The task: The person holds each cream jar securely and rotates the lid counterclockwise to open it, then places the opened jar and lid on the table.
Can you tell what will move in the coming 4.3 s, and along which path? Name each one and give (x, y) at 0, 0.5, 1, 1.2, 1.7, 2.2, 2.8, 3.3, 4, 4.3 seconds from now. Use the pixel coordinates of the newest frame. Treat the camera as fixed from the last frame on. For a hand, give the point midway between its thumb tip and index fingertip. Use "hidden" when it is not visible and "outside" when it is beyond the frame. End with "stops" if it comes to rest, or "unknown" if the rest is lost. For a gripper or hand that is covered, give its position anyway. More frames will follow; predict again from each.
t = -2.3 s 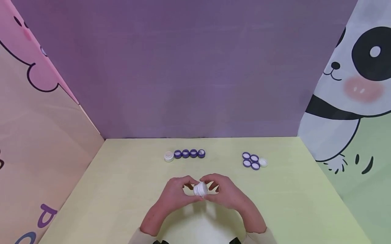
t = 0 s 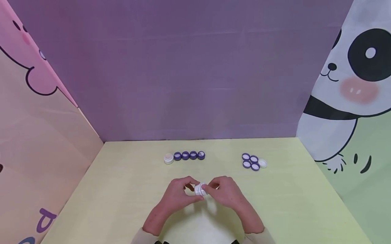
white round jar lid: (203, 189) (205, 188) (205, 190) (205, 189) (204, 189) (206, 188) (212, 183) (220, 180) (230, 181) (234, 182)
right hand: (199, 186) (199, 186) (202, 180) (201, 183) (197, 186) (201, 187) (205, 181) (213, 179) (222, 180) (226, 181)

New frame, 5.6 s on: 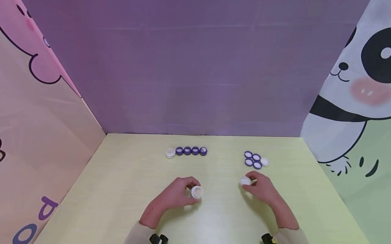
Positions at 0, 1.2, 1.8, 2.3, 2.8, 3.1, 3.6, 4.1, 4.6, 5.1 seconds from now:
small white cream jar: (197, 192) (196, 191) (196, 192) (195, 192) (195, 191) (195, 192) (196, 192) (196, 190) (192, 185) (185, 179)
white round jar lid: (246, 182) (257, 177) (264, 174) stops
left hand: (194, 193) (193, 191) (193, 191) (192, 191) (193, 191) (193, 192) (193, 192) (194, 191) (189, 186) (183, 179)
right hand: (237, 181) (249, 176) (256, 172) (258, 171) (260, 172) (260, 172) (260, 173) (261, 173) (259, 176) (255, 179)

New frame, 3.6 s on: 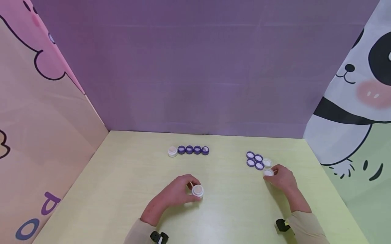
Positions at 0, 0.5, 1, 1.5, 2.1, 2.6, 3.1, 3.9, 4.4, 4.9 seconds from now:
small white cream jar: (198, 191) (198, 190) (193, 185) (187, 178) (178, 164) (171, 162) (169, 159) stops
left hand: (195, 191) (196, 190) (191, 185) (185, 178) (175, 164) (169, 161) (167, 158) (164, 158) (160, 157) (169, 166)
right hand: (261, 174) (262, 174) (260, 177) (257, 180) (255, 185) (252, 187) (247, 187) (241, 192) (239, 192) (227, 180)

